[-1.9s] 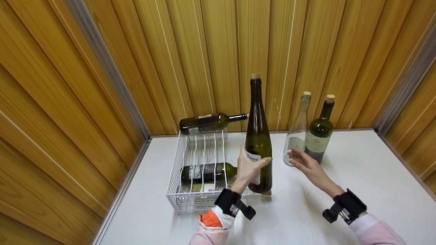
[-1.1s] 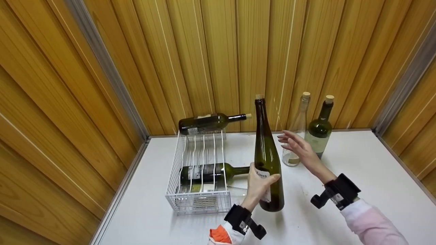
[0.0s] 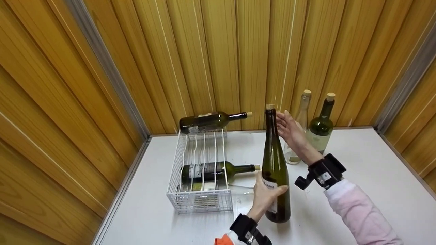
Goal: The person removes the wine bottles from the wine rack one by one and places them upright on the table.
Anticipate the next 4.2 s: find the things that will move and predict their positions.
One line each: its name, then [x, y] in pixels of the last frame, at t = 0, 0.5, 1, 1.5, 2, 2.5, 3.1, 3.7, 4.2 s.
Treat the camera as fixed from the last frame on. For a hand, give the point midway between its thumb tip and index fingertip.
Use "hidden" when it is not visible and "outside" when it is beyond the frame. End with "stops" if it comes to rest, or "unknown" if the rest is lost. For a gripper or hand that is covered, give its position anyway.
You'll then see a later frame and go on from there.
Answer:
tall tapered olive-brown wine bottle: [275, 169] [277, 171] [281, 174] [286, 175] [292, 173] [316, 167] [336, 158] [343, 142] [343, 135]
left hand: [281, 181] [285, 185] [289, 189] [294, 190] [293, 185] [288, 183] [285, 184] [283, 188] [280, 189]
right hand: [281, 113] [269, 123] [277, 129] [282, 130] [294, 130] [319, 127] [343, 119] [357, 106] [359, 100]

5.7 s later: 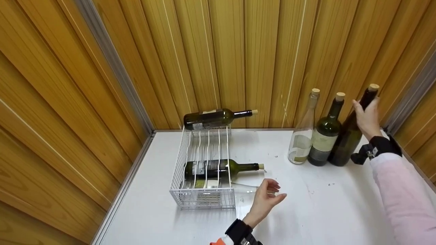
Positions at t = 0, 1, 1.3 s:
left hand: [287, 192] [284, 188] [280, 174]
right hand: [365, 100] [338, 87] [297, 122]

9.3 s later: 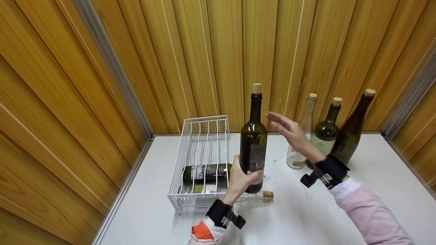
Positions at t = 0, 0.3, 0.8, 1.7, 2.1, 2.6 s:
dark green wine bottle with dark label: [254, 143] [256, 143] [257, 144] [261, 146] [267, 146] [280, 150]
left hand: [259, 168] [260, 167] [259, 169] [262, 170] [266, 171] [272, 173]
right hand: [274, 122] [270, 105] [257, 107] [266, 111] [273, 111] [286, 116]

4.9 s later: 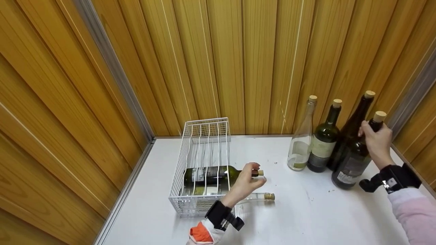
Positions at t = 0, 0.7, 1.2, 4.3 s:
left hand: [267, 176] [274, 190] [268, 189] [180, 169]
right hand: [366, 126] [364, 127] [362, 128] [251, 192]

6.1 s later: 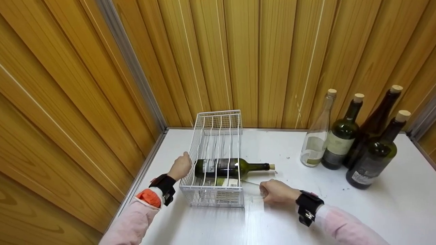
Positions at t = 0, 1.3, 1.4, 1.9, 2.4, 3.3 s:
clear wine bottle with yellow-white label: [243, 186] [275, 184] [280, 183] [293, 176] [297, 171] [303, 168]
right hand: [268, 201] [312, 194] [316, 194] [334, 185] [342, 169] [345, 160]

